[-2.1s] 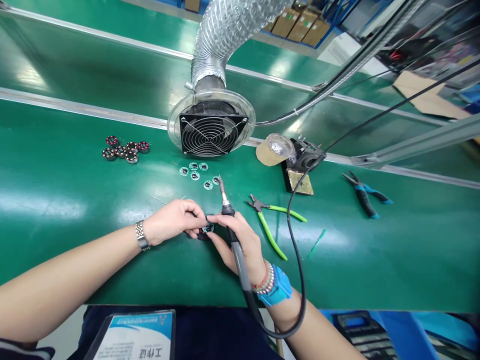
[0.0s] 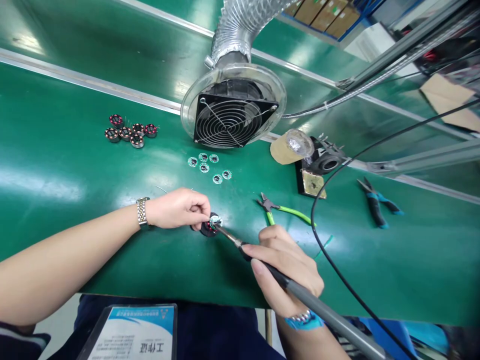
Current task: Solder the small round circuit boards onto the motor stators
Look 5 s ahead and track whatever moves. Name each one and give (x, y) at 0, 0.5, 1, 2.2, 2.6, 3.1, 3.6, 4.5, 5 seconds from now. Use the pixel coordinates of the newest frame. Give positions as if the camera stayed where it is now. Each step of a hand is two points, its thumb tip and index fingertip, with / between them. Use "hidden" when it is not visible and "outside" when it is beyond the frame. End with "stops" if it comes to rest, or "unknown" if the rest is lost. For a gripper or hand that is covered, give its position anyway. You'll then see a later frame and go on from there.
soldering iron: (289, 285) (286, 283) (288, 264) (264, 245) (238, 245) (240, 242) (256, 242) (298, 259) (302, 259)
right hand: (253, 259)/(241, 251) (251, 259)/(239, 251) (259, 246)/(256, 228) (240, 227)/(238, 220) (218, 226)/(211, 224) (221, 227)/(215, 220) (230, 228)/(228, 219) (260, 247)/(249, 242) (265, 247)/(254, 242)

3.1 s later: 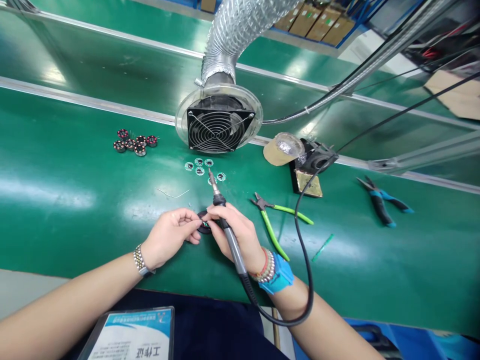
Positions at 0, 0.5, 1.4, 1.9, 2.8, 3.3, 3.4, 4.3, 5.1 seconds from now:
soldering iron: (229, 234) (242, 233) (277, 244) (279, 244) (259, 219) (234, 228) (236, 230) (239, 249) (234, 240)
right hand: (213, 222)/(206, 214) (220, 222)/(217, 213) (246, 237)/(234, 232) (250, 237)/(238, 232) (234, 210)/(237, 202) (208, 226)/(212, 213) (209, 229)/(217, 213) (222, 233)/(212, 224) (210, 233)/(207, 220)

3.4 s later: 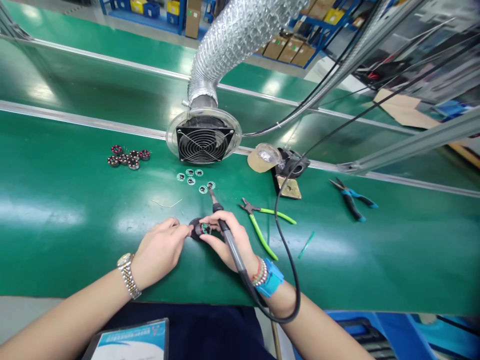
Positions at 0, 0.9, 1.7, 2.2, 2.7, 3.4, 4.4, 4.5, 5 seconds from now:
soldering iron: (227, 234) (229, 251) (225, 243) (214, 247) (212, 254) (275, 225) (269, 225) (271, 229) (255, 250)
motor stator with red windings: (202, 229) (195, 233) (196, 235) (194, 236) (193, 235) (137, 114) (122, 103) stops
small round circuit board: (206, 229) (205, 230) (203, 234) (194, 235) (192, 234) (137, 111) (122, 99) stops
motor stator with red windings: (145, 155) (145, 155) (145, 155) (145, 155) (145, 155) (145, 155) (146, 152) (156, 156) (214, 233)
left hand: (185, 235)/(191, 237) (191, 230)/(197, 224) (195, 233)/(195, 231) (193, 236)/(196, 231) (195, 239)/(197, 228) (147, 132)/(142, 124) (151, 159)/(150, 154) (159, 166)/(162, 159) (211, 233)/(217, 226)
right hand: (202, 235)/(209, 219) (214, 237)/(204, 229) (203, 239)/(199, 226) (196, 241)/(189, 227) (196, 242)/(185, 230) (246, 216)/(255, 201) (246, 211)/(251, 195) (247, 212)/(252, 196) (222, 239)/(229, 219)

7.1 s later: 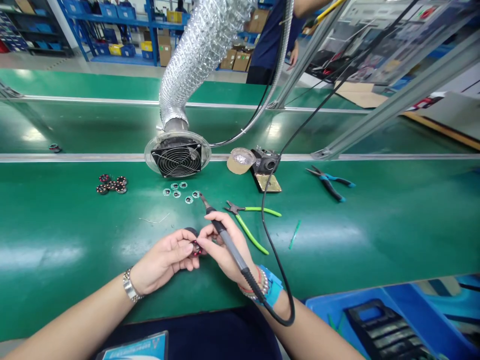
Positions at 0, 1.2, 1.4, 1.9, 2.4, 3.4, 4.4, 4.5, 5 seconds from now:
soldering iron: (227, 241) (264, 219) (262, 221) (257, 246) (239, 259) stops
green-handled cutters: (245, 215) (245, 215) (245, 215) (233, 237) (209, 255) (212, 254) stops
motor stator with red windings: (196, 248) (190, 241) (189, 238) (164, 234) (157, 241) (158, 242) (161, 242) (161, 242) (165, 244)
left hand: (194, 245)/(198, 243) (187, 239)/(195, 235) (190, 246)/(195, 232) (162, 238)/(172, 227) (154, 245)/(166, 233) (155, 248)/(170, 234) (160, 245)/(170, 237) (160, 245)/(170, 237) (163, 243)/(179, 235)
right hand: (200, 240)/(207, 219) (242, 226)/(253, 205) (243, 231)/(253, 209) (233, 250)/(235, 233) (219, 266)/(216, 254) (218, 267)/(216, 256) (220, 264)/(218, 253) stops

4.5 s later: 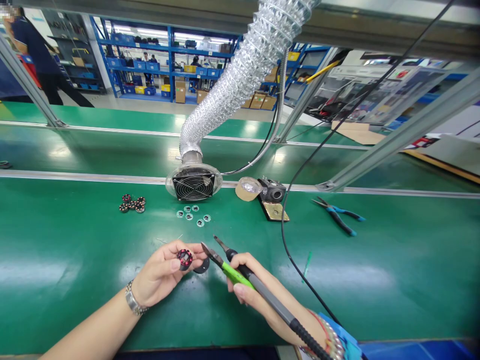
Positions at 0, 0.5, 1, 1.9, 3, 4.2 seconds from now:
soldering iron: (255, 281) (255, 281) (255, 281) (268, 258) (233, 243) (231, 258)
green-handled cutters: (230, 272) (231, 272) (231, 272) (254, 243) stops
motor stator with red windings: (185, 259) (186, 261) (186, 262) (198, 258) (201, 261) (203, 260)
small round circuit board: (207, 218) (207, 218) (207, 218) (207, 218) (207, 218) (210, 240)
left hand: (183, 262)/(190, 255) (185, 261)/(198, 255) (185, 260)/(197, 256) (205, 269)/(198, 253) (203, 275)/(198, 249) (213, 242)/(207, 239)
right hand: (237, 285)/(233, 277) (236, 285)/(232, 276) (235, 284)/(233, 277) (249, 255)/(256, 245) (217, 238)/(217, 233) (214, 251)/(216, 241)

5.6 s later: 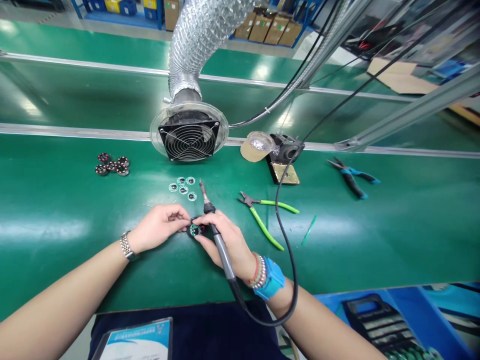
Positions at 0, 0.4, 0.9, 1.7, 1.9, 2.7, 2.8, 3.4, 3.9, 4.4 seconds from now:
soldering iron: (217, 238) (219, 238) (221, 233) (223, 241) (215, 244) (218, 236) (220, 236) (218, 235) (256, 246) (255, 254)
right hand: (201, 236)/(198, 225) (204, 234)/(198, 224) (202, 236)/(201, 218) (209, 231)/(199, 223) (201, 235)/(190, 226) (199, 234)/(197, 221) (201, 234)/(198, 221) (198, 233)/(198, 220) (227, 236)/(222, 216) (227, 242)/(218, 238)

